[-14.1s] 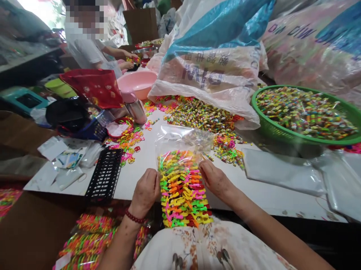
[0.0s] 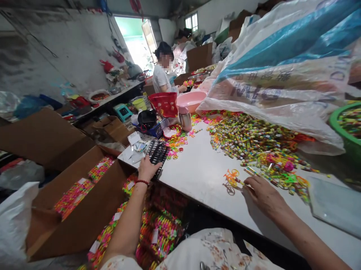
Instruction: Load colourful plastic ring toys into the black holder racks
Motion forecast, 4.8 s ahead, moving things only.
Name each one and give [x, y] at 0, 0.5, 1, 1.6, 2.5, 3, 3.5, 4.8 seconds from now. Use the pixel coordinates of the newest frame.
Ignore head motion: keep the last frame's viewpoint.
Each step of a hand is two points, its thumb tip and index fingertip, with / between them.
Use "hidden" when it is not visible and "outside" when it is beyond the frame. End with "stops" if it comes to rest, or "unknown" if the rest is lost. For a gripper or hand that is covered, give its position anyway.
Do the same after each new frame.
black holder rack: [156, 155] [209, 184] [216, 188] [219, 187] [221, 192] [213, 174] [214, 171] [221, 177]
orange plastic ring toy: [232, 181] [248, 177] [243, 182] [228, 172] [211, 155] [219, 165] [207, 181] [204, 186]
left hand: [159, 161]/[148, 155] [196, 178]/[205, 181] [208, 192]/[200, 190] [220, 191]/[217, 181] [215, 194]/[218, 184] [206, 172]/[209, 164] [205, 195]/[202, 189] [207, 191]/[201, 193]
right hand: [244, 183]/[244, 187] [248, 189]/[246, 185] [243, 193]/[240, 190] [226, 182]/[228, 181] [206, 162]/[207, 160] [211, 173]/[214, 171] [202, 186]/[204, 187] [248, 173]/[251, 172]

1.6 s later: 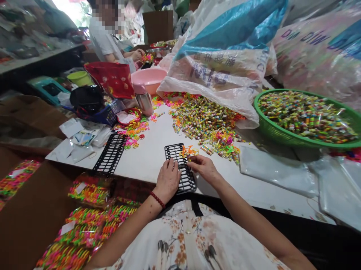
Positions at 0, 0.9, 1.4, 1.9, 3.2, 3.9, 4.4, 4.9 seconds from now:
black holder rack: [180, 168] [182, 173] [175, 157] [176, 155] [182, 159] [183, 162] stops
orange plastic ring toy: [188, 153] [172, 139] [180, 148] [170, 165] [167, 170] [163, 167] stops
pink plastic ring toy: hidden hidden hidden hidden [224, 138] [204, 146] [171, 159] [168, 165]
left hand: [181, 172]/[179, 163] [177, 175]/[180, 166] [169, 156]/[171, 148] [168, 179]/[165, 174] [170, 174]/[165, 177] [163, 170]/[164, 171] stops
right hand: [186, 163]/[188, 161] [168, 147]/[170, 144] [172, 157]/[175, 155] [164, 172]/[166, 171] [204, 151]/[206, 150] [200, 152]/[201, 152] [169, 164]/[169, 166] [170, 170]/[164, 167]

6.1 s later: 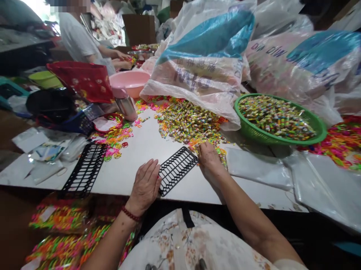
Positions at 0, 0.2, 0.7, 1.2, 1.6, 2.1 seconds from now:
yellow-orange plastic ring toy: [196, 145] [183, 151] [162, 167] [161, 174] stops
green plastic ring toy: hidden hidden [218, 151] [218, 151] [219, 151] [211, 153]
right hand: [200, 148]/[199, 149] [182, 153]/[184, 150] [158, 172]/[157, 170] [157, 177]/[156, 173] [214, 159]/[215, 158] [217, 155]/[216, 155]

